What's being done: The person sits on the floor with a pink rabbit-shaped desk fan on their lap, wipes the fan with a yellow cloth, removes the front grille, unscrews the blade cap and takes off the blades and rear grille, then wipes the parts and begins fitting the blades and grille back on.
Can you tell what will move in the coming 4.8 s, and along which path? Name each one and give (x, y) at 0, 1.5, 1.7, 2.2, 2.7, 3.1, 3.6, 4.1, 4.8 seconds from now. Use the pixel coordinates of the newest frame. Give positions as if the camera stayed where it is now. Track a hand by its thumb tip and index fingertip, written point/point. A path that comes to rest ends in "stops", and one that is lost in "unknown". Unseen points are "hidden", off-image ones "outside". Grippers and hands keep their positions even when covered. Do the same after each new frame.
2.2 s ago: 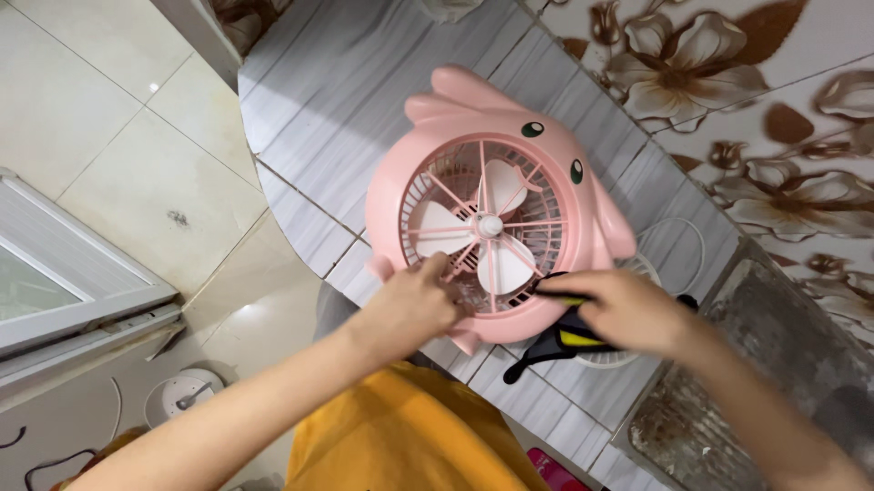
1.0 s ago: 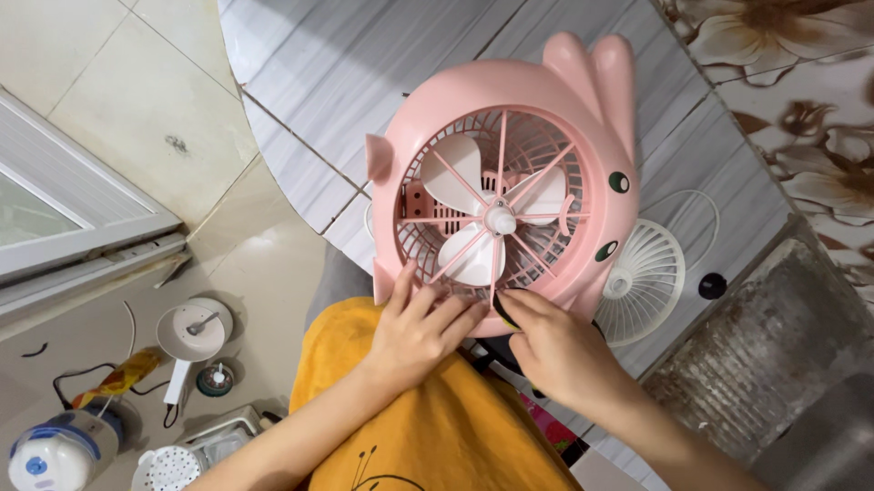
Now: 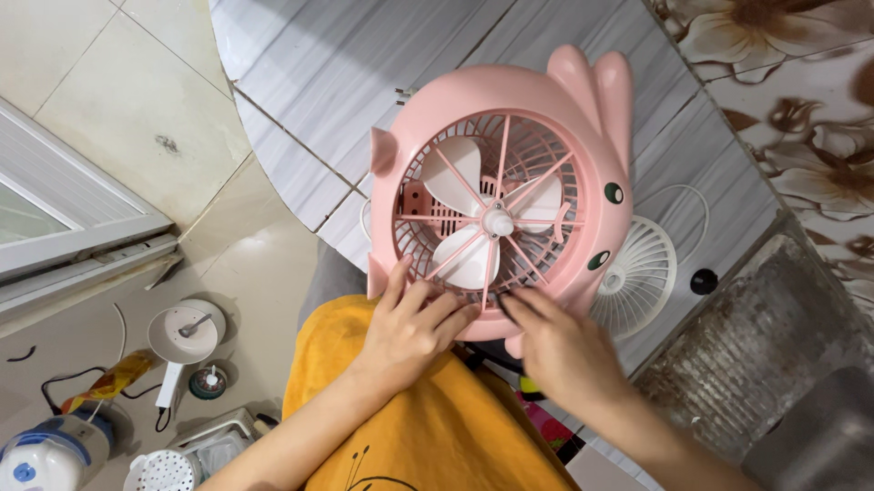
pink rabbit-shaped desk fan: (497, 211) (486, 232) (486, 228) (486, 226) (487, 216) (490, 216) (495, 226) (488, 226) (491, 233)
yellow and grey cloth: (508, 334) (531, 362) (537, 377) (539, 374) (501, 346) (532, 318) (532, 324) (560, 351) (556, 348)
left hand: (456, 318)/(475, 306) (453, 392)/(473, 334) (484, 362)/(482, 323) (485, 351)/(478, 325) (490, 337)/(478, 312) (492, 339)/(480, 313) (485, 350)/(477, 321) (458, 359)/(479, 305) (522, 360)/(516, 319)
right hand: (529, 330)/(507, 296) (518, 322)/(511, 302) (502, 318)/(499, 310) (508, 315)/(501, 309) (519, 327)/(500, 308) (540, 318)/(532, 304) (537, 327)/(530, 316) (570, 300)/(557, 283) (564, 306)/(566, 295)

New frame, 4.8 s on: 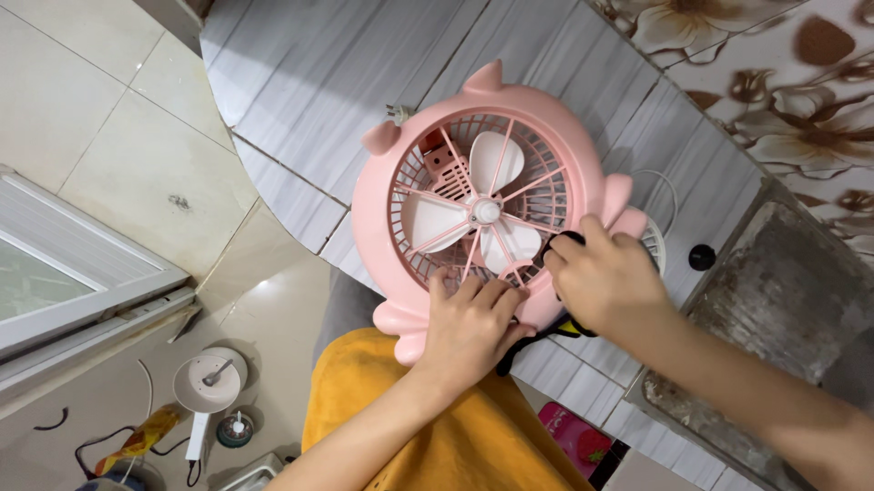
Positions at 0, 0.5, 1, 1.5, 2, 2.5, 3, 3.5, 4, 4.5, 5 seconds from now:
pink rabbit-shaped desk fan: (486, 218) (488, 216) (491, 210) (497, 215) (500, 225) (509, 241) (504, 240) (466, 211) (455, 186) (455, 199) (456, 204)
yellow and grey cloth: (564, 319) (554, 287) (621, 284) (601, 285) (616, 297) (626, 375) (547, 373) (526, 348) (521, 325) (527, 334) (531, 342)
left hand: (532, 334)/(520, 294) (537, 329)/(523, 293) (547, 296)/(522, 280) (518, 217)/(519, 211) (520, 227)/(519, 225) (523, 254)/(515, 229) (498, 259)/(496, 238) (458, 235)/(473, 214) (448, 211)/(464, 187) (449, 217)/(463, 194) (446, 223)/(457, 199)
right hand: (565, 277)/(566, 267) (562, 286)/(547, 270) (619, 203)/(587, 186) (581, 198)/(574, 184) (582, 210)/(566, 193) (671, 317)/(631, 301) (564, 311)/(552, 284) (461, 241)/(485, 231) (455, 242)/(468, 232) (463, 281)/(481, 260) (466, 264)/(476, 237)

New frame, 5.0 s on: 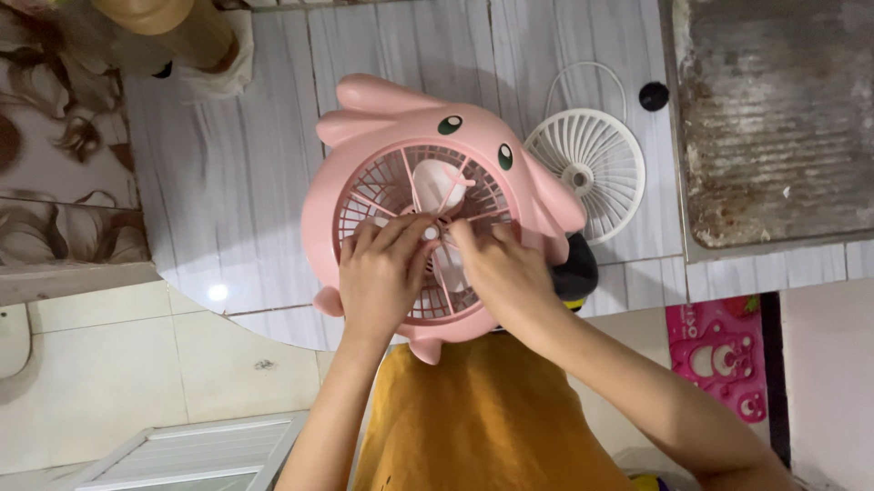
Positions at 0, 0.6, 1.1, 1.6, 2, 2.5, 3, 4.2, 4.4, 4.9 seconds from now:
yellow and grey cloth: (574, 276) (574, 287) (524, 317) (544, 308) (534, 310) (538, 318) (536, 320) (561, 306) (539, 318) (543, 309)
left hand: (434, 243)/(428, 219) (440, 251)/(433, 227) (431, 250)/(428, 225) (437, 250)/(423, 215) (433, 251)/(423, 223) (438, 253)/(425, 222) (437, 255)/(427, 221) (424, 260)/(422, 226) stops
right hand: (477, 258)/(466, 232) (462, 257)/(459, 241) (493, 287)/(499, 267) (447, 232)/(446, 222) (479, 219)/(470, 210) (462, 230)/(450, 218) (446, 235)/(439, 222) (533, 229)/(528, 200) (454, 231)/(452, 214) (472, 215)/(465, 203)

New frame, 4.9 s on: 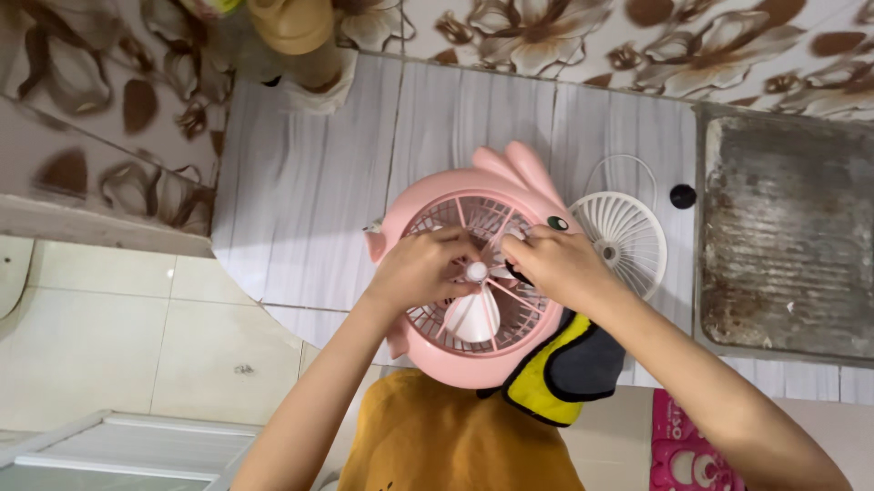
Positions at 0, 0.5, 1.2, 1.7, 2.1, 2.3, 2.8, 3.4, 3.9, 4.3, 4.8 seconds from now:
yellow and grey cloth: (565, 363) (567, 363) (575, 350) (572, 350) (599, 348) (597, 342) (596, 345) (602, 356) (604, 340) (576, 356) (565, 357)
left hand: (474, 292)/(471, 266) (474, 294)/(470, 269) (473, 294)/(469, 270) (474, 297)/(470, 273) (472, 296)/(468, 271) (472, 294)/(469, 268) (471, 293)/(472, 267) (471, 293)/(470, 268) (454, 286)/(479, 268) (444, 288)/(472, 273) (444, 276)/(442, 270)
right hand: (516, 265)/(513, 253) (514, 265)/(502, 251) (539, 272)/(530, 232) (531, 248)/(527, 232) (552, 281)/(547, 267) (537, 263)/(537, 254) (534, 264)/(530, 256) (537, 263)/(527, 255) (589, 278)/(588, 260) (555, 282)/(555, 265) (482, 272)/(482, 257)

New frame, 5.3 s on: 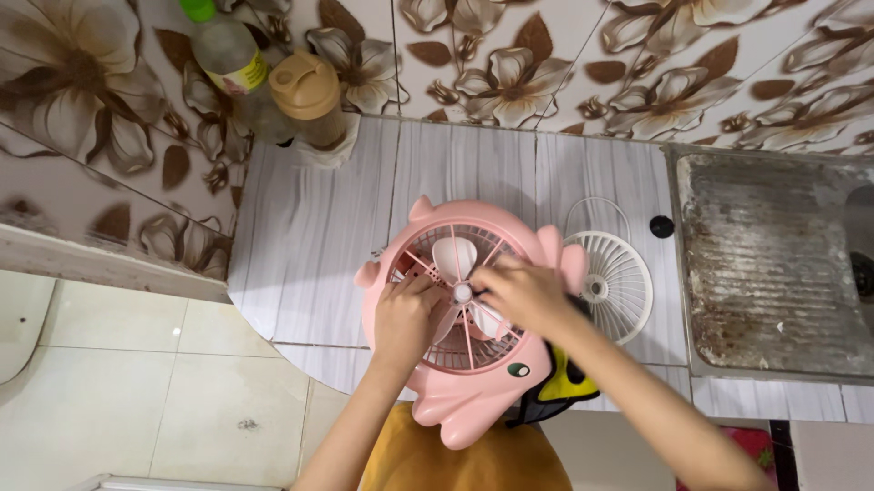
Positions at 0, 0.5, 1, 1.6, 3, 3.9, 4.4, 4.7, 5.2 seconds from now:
pink rabbit-shaped desk fan: (462, 303) (462, 304) (462, 302) (464, 305) (477, 296) (487, 288) (487, 291) (488, 290) (493, 283)
yellow and grey cloth: (563, 374) (566, 371) (564, 365) (566, 371) (585, 339) (610, 307) (609, 313) (612, 294) (595, 270)
left hand: (444, 305)/(443, 301) (445, 302)/(444, 299) (446, 301)/(443, 299) (448, 302)/(445, 301) (485, 299)/(464, 283) (495, 292)/(472, 277) (494, 296)/(471, 276) (495, 296)/(473, 276) (499, 290)/(477, 267)
right hand: (483, 296)/(482, 281) (522, 293)/(520, 280) (495, 296)/(488, 277) (521, 295)/(521, 284) (508, 277)/(503, 262) (534, 262)/(530, 245) (516, 272)/(511, 259) (543, 259)/(537, 244) (504, 263)/(491, 256)

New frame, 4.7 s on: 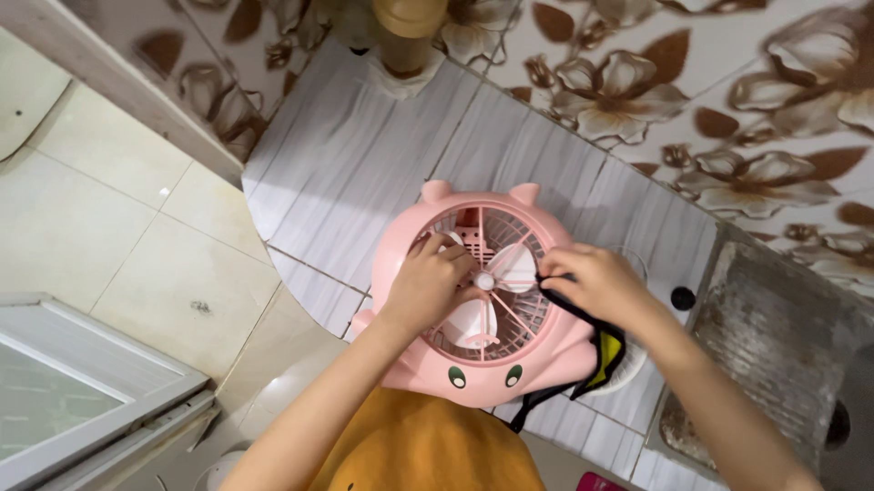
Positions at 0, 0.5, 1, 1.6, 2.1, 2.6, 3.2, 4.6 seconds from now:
pink rabbit-shaped desk fan: (481, 292) (489, 287) (491, 280) stops
yellow and grey cloth: (598, 349) (594, 319) (603, 283) (599, 283) (593, 283) (587, 264) (590, 267) (574, 216)
left hand: (485, 301)/(472, 271) (491, 296)/(480, 265) (493, 288)/(482, 258) (490, 284)/(479, 255) (489, 281)/(476, 252) (484, 272)/(476, 253) (485, 277)/(480, 268) (483, 276)/(480, 269)
right hand: (547, 285)/(548, 268) (507, 271)/(498, 259) (531, 244)/(529, 228) (540, 236)/(526, 224) (540, 237)/(530, 227) (519, 236)/(507, 223) (504, 249)/(490, 242) (516, 251)/(498, 247)

